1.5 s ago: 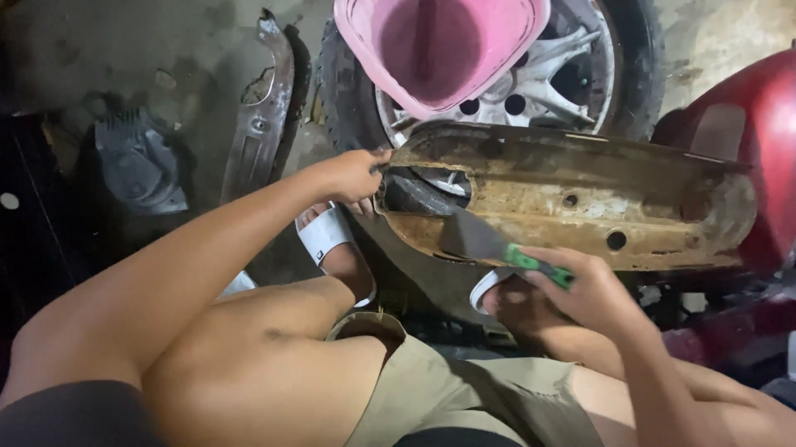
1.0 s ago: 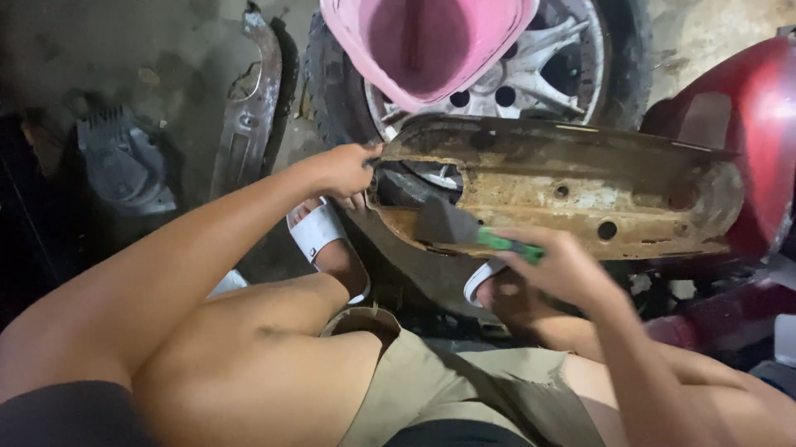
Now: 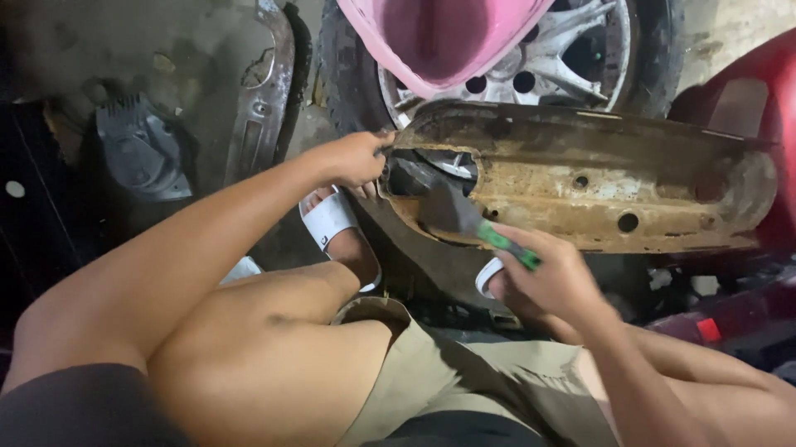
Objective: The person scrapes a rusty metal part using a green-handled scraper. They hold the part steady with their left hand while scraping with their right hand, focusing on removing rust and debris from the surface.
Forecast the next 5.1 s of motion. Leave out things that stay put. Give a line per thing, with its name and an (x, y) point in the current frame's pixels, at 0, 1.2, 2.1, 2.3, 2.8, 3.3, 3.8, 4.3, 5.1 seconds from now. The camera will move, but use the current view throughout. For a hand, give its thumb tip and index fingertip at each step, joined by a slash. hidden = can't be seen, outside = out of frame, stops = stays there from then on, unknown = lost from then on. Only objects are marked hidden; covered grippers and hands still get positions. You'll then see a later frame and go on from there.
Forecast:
green-handled scraper: (475, 226) (469, 233) (492, 244) (484, 243) (482, 236) (469, 224) (467, 233) (461, 229) (459, 247)
left hand: (383, 158)/(391, 140) (382, 163)/(392, 143) (393, 175)/(385, 136) (384, 178)/(389, 133) stops
right hand: (496, 258)/(488, 230) (487, 273)/(483, 246) (510, 275)/(505, 249) (505, 274)/(497, 252) (505, 265)/(498, 255) (487, 253)/(482, 244) (484, 261)/(480, 252) (478, 264)/(470, 253) (476, 270)/(467, 251)

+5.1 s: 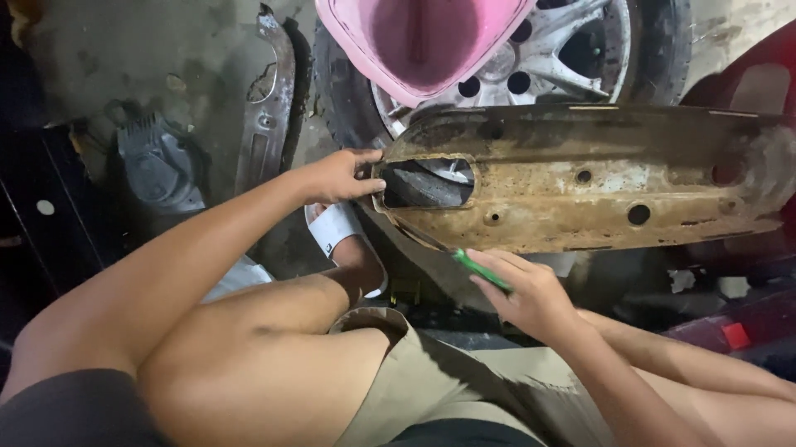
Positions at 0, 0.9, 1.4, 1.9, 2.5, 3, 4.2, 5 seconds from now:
green-handled scraper: (454, 252) (458, 252) (474, 236) (490, 230) (473, 217) (424, 202) (419, 205) (411, 221)
long rusty metal cover: (581, 178) (584, 170) (583, 175) (577, 176) (560, 176) (557, 175) (561, 176) (584, 170)
left hand: (382, 183)/(380, 155) (382, 195)/(376, 160) (382, 193)/(377, 160) (379, 152)/(384, 136) (373, 151)/(385, 149) (376, 167)/(387, 154) (390, 166)/(391, 156) (393, 145)/(397, 150)
right hand: (472, 275)/(462, 256) (474, 271)/(459, 256) (493, 268)/(488, 242) (515, 264)/(512, 235) (493, 253)/(489, 222) (440, 234)/(434, 207) (430, 241)/(424, 212) (420, 259)/(418, 217)

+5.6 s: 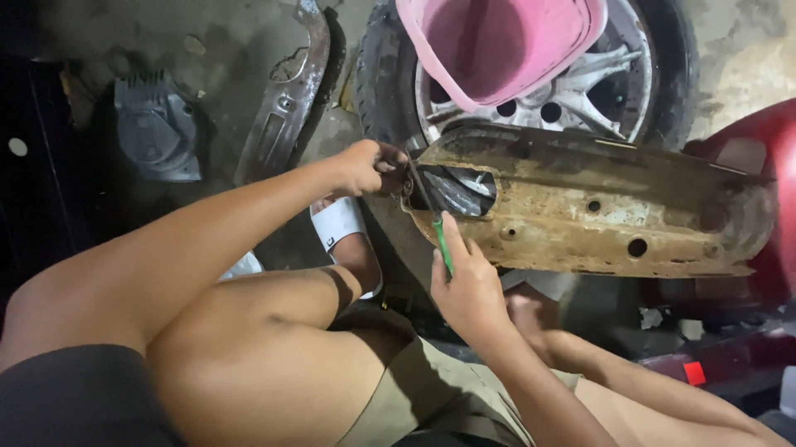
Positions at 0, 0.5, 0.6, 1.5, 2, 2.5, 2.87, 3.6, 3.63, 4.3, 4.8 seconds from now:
green-handled scraper: (434, 216) (465, 246) (459, 244) (445, 245) (432, 242) (430, 238) (435, 257) (430, 244) (429, 245) (432, 242) (454, 240)
right hand: (441, 255)/(446, 214) (473, 285)/(475, 239) (468, 284)/(468, 238) (456, 288)/(451, 239) (438, 287)/(440, 240) (440, 298)/(439, 245) (441, 304)/(442, 257) (436, 302)/(437, 256) (434, 302)/(436, 256) (436, 296)/(437, 245) (471, 278)/(458, 228)

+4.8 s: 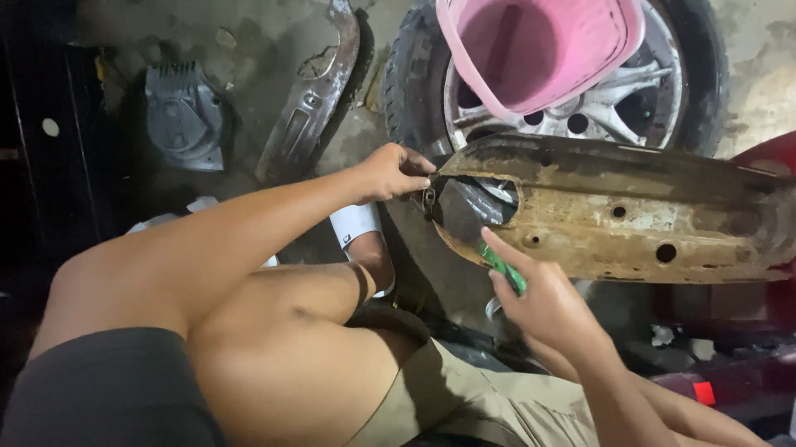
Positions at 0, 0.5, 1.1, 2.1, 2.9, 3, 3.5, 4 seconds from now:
green-handled scraper: (480, 243) (478, 249) (475, 245) (451, 239) (459, 252) (461, 255) (449, 249) (449, 250)
right hand: (495, 282)/(484, 231) (490, 296)/(486, 248) (484, 282)/(485, 238) (444, 298)/(455, 253) (460, 294)/(467, 246) (463, 293)/(469, 246) (442, 304)/(453, 261) (446, 306)/(451, 262)

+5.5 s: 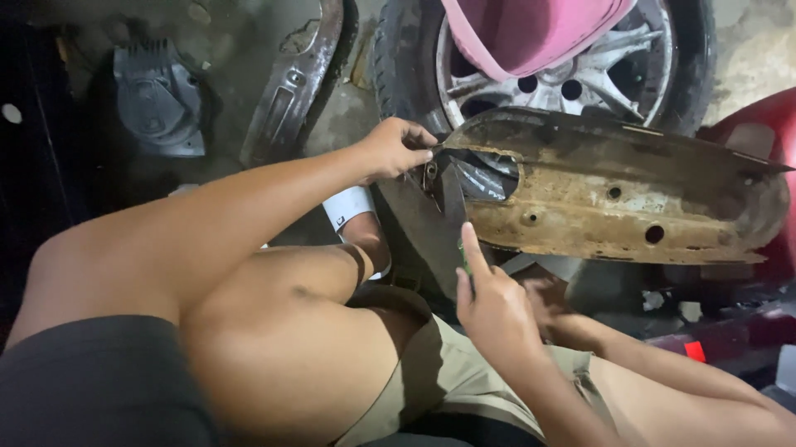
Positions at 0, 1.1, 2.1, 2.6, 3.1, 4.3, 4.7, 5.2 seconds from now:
green-handled scraper: (459, 225) (483, 230) (460, 227) (471, 230) (477, 228) (459, 228) (456, 224) (449, 209)
right hand: (460, 275)/(467, 226) (487, 275)/(493, 222) (474, 276)/(468, 228) (487, 268)/(474, 230) (490, 265)/(480, 226) (472, 269)/(463, 227) (472, 266)/(461, 225) (457, 260)/(455, 218)

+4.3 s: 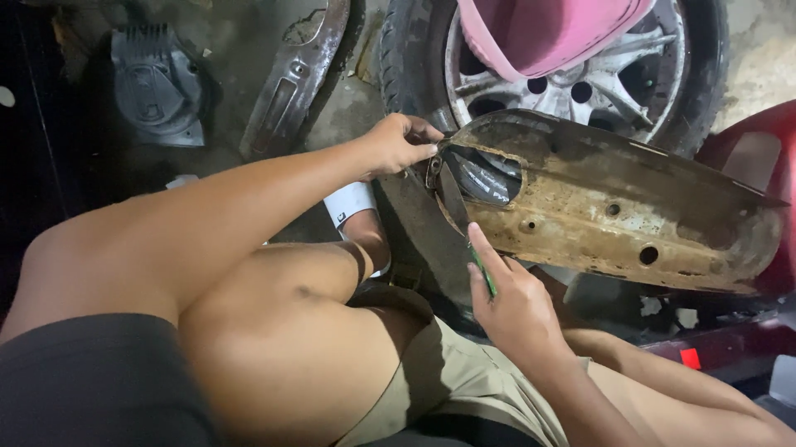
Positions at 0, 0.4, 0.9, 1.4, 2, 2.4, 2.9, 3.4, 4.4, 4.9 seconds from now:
green-handled scraper: (465, 230) (463, 226) (456, 211) (458, 222) (477, 215) (462, 219) (445, 214) (476, 203) (478, 203) (492, 205)
right hand: (477, 272)/(469, 229) (477, 269)/(468, 227) (462, 262)/(461, 219) (464, 271)/(464, 225) (463, 263)/(465, 218) (458, 259)/(464, 216) (439, 270)/(451, 222) (478, 245)/(488, 193) (495, 245)/(481, 209) (516, 241)/(506, 197)

